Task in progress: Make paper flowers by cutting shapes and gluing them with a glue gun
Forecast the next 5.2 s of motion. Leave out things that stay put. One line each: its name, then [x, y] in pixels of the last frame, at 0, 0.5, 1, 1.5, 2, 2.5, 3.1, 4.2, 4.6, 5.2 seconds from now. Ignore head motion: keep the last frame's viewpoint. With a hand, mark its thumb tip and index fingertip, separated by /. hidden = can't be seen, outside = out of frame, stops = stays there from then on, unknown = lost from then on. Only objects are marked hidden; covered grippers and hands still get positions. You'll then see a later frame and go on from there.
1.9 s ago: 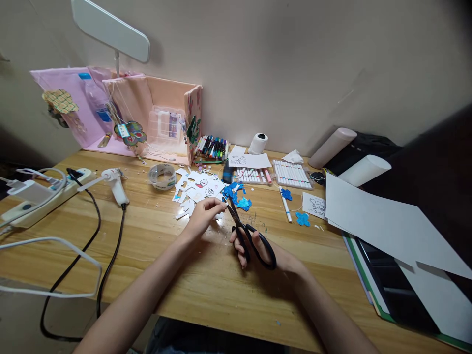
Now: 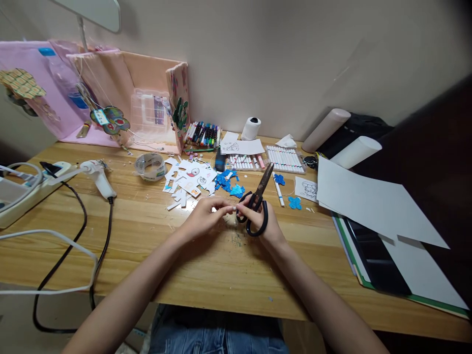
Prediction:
left hand: [234, 206]/[236, 214] [226, 197]/[223, 208] [232, 203]/[233, 208] [222, 193]/[219, 205] [230, 201]/[225, 200] [226, 201]/[223, 193] [238, 210]/[236, 208] [238, 204]/[233, 209] [236, 206]/[234, 207] [238, 207]/[232, 205]

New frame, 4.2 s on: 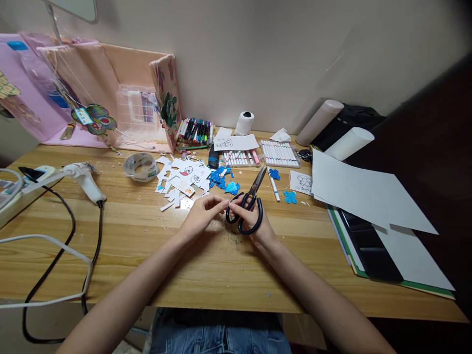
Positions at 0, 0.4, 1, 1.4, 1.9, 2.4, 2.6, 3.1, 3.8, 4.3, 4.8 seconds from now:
black scissors: [249, 201] [248, 200] [249, 199] [231, 216] [227, 222] [225, 227] [226, 224] [243, 217] [245, 220] stops
dark blue paper flower: [274, 174] [274, 174] [274, 174] [274, 174] [274, 174] [274, 174] [274, 174] [274, 174] [274, 174] [276, 172] [259, 186]
tiny white paper strip: [228, 203] [229, 203] [230, 201] [216, 196] [215, 196] [214, 198] [214, 198] [213, 186] hidden hidden hidden
left hand: [231, 203]/[228, 207] [230, 204]/[228, 206] [231, 206]/[226, 203] [218, 195]/[208, 194] [217, 195]/[202, 198] [217, 196]/[203, 200] [217, 196]/[203, 200] [212, 191]/[216, 187] [215, 224]/[215, 224] [223, 224]/[221, 224] [216, 224]/[215, 222]
right hand: [231, 203]/[235, 205] [229, 203]/[233, 204] [230, 203]/[236, 205] [245, 198]/[218, 228] [236, 211]/[218, 237] [229, 217]/[220, 237] [224, 221]/[221, 236] [240, 221]/[249, 223] [289, 199]/[288, 192] [270, 176]/[275, 168] [257, 194]/[257, 175]

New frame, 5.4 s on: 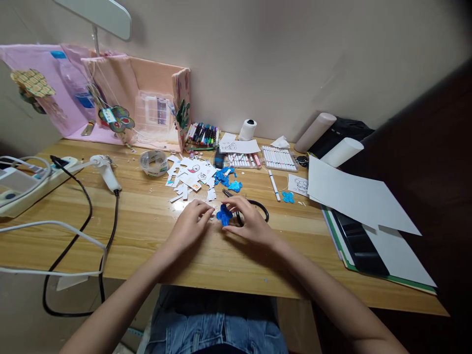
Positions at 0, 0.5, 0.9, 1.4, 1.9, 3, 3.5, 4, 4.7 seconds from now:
dark blue paper flower: [224, 214] [228, 215] [229, 219] [233, 217] [235, 218] [233, 220] [167, 221] [169, 222] [173, 220]
white hot glue gun: [105, 169] [105, 169] [105, 169] [105, 169] [105, 169] [105, 169] [105, 169] [106, 177] [205, 193]
left hand: [214, 212]/[217, 213] [225, 211]/[226, 213] [228, 213]/[227, 218] [230, 213]/[233, 216] [234, 216]/[236, 219] [230, 220]/[234, 218] [150, 206]/[146, 198] [119, 186]/[116, 188] [183, 225]/[173, 213]
right hand: [225, 228]/[221, 204] [226, 231]/[224, 205] [235, 215]/[232, 211] [238, 213]/[237, 208] [238, 213]/[235, 211] [239, 220]/[237, 216] [175, 218]/[176, 209] [171, 200]/[172, 202] [203, 205]/[201, 215]

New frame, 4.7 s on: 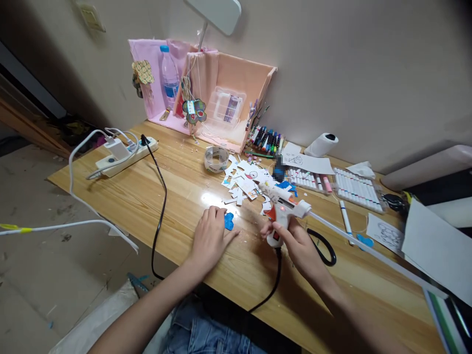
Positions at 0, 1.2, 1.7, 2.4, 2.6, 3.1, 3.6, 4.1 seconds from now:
white hot glue gun: [283, 210] [281, 239] [277, 239] [275, 236] [273, 235] stops
left hand: [237, 230]/[229, 214] [231, 229]/[232, 231] stops
right hand: [273, 221]/[264, 230] [279, 257]/[283, 282] [275, 256]/[279, 280] [273, 252]/[275, 273] [272, 252]/[277, 272] stops

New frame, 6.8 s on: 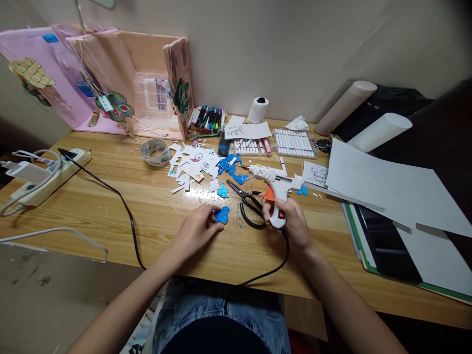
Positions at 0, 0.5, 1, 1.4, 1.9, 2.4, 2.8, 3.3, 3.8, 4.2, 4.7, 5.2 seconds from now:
dark blue paper flower: [222, 215] [224, 212] [227, 212] [224, 212] [223, 211] [223, 211] [223, 211] [223, 211] [222, 211] [222, 210] [181, 223] [181, 223]
white hot glue gun: [279, 186] [278, 187] [281, 186] [263, 205] [254, 207] [252, 206] [254, 207] [255, 206] [237, 206] [267, 189] [255, 185] [185, 165]
left hand: [222, 225]/[222, 214] [226, 220]/[225, 213] [230, 219]/[227, 213] [231, 224]/[223, 206] [225, 221]/[221, 204] [224, 221]/[220, 205] [225, 221]/[222, 206] [224, 221]/[221, 206] [224, 221]/[220, 202] [224, 223]/[221, 203] [200, 213]/[201, 210] [182, 223]/[186, 222]
right hand: [274, 198]/[266, 215] [273, 198]/[266, 218] [275, 198]/[268, 217] [262, 218]/[269, 232] [255, 222]/[262, 234] [254, 222]/[264, 236] [256, 222]/[266, 238] [256, 223]/[260, 233] [243, 223]/[253, 230] [263, 206]/[272, 224] [250, 199]/[249, 219] [180, 174]/[179, 183]

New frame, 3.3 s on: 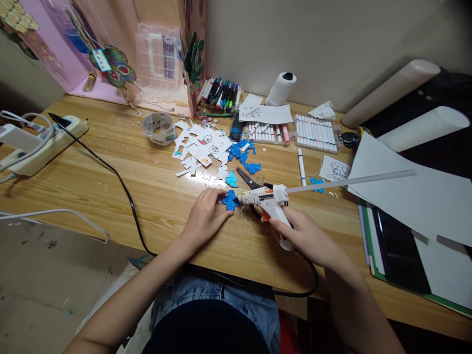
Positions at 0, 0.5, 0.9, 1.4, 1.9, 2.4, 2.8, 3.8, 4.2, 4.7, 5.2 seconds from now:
dark blue paper flower: [230, 201] [229, 201] [229, 200] [184, 210] [184, 210] [184, 210] [184, 210] [184, 210] [185, 208] [188, 213] [203, 188]
white hot glue gun: [271, 201] [252, 199] [293, 184] [280, 178] [196, 146] [141, 142] [118, 140] [109, 143] stops
left hand: [231, 211]/[229, 196] [231, 212]/[229, 191] [231, 214]/[230, 193] [207, 202]/[209, 198] [186, 211]/[190, 210] [158, 212]/[167, 208] [138, 199]/[142, 192] [133, 183]/[105, 163] [182, 215]/[182, 201] [184, 211]/[182, 209] [203, 193]/[200, 184]
right hand: [269, 219]/[271, 229] [256, 219]/[267, 227] [285, 203]/[290, 223] [270, 194]/[264, 215] [189, 156]/[187, 167] unknown

